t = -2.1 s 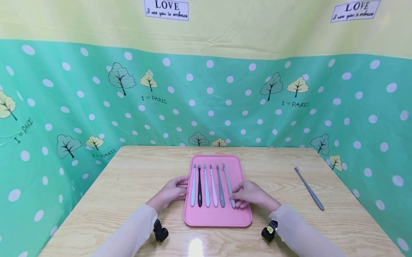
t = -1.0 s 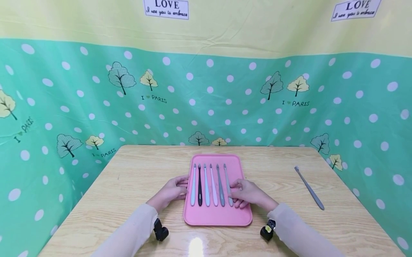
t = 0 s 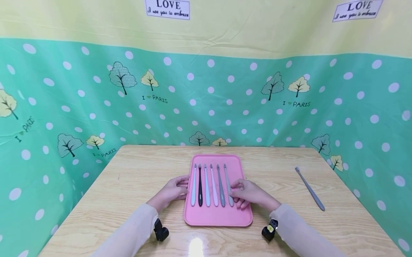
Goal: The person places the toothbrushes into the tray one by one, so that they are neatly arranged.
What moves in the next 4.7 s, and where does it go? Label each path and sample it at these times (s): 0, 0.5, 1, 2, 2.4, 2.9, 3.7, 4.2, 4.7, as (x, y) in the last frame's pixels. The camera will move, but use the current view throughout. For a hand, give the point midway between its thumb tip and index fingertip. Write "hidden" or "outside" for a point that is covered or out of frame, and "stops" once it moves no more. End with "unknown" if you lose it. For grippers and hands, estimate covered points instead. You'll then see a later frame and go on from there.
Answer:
right hand: (229, 192) (234, 192) (250, 188) (296, 184) (311, 189) (317, 194) (315, 196) (313, 199) (313, 200)

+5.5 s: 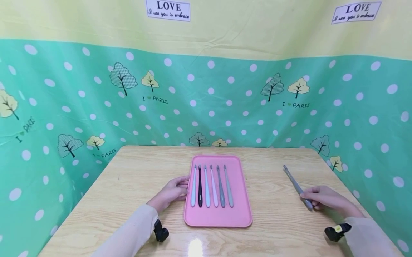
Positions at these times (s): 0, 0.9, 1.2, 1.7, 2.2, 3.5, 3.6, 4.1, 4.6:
dark gray toothbrush: (297, 187) (264, 182) (253, 182) (242, 183) (237, 185) stops
right hand: (303, 200) (265, 194) (255, 193) (242, 193) (237, 192) (235, 192) (235, 192) (234, 191) (238, 190)

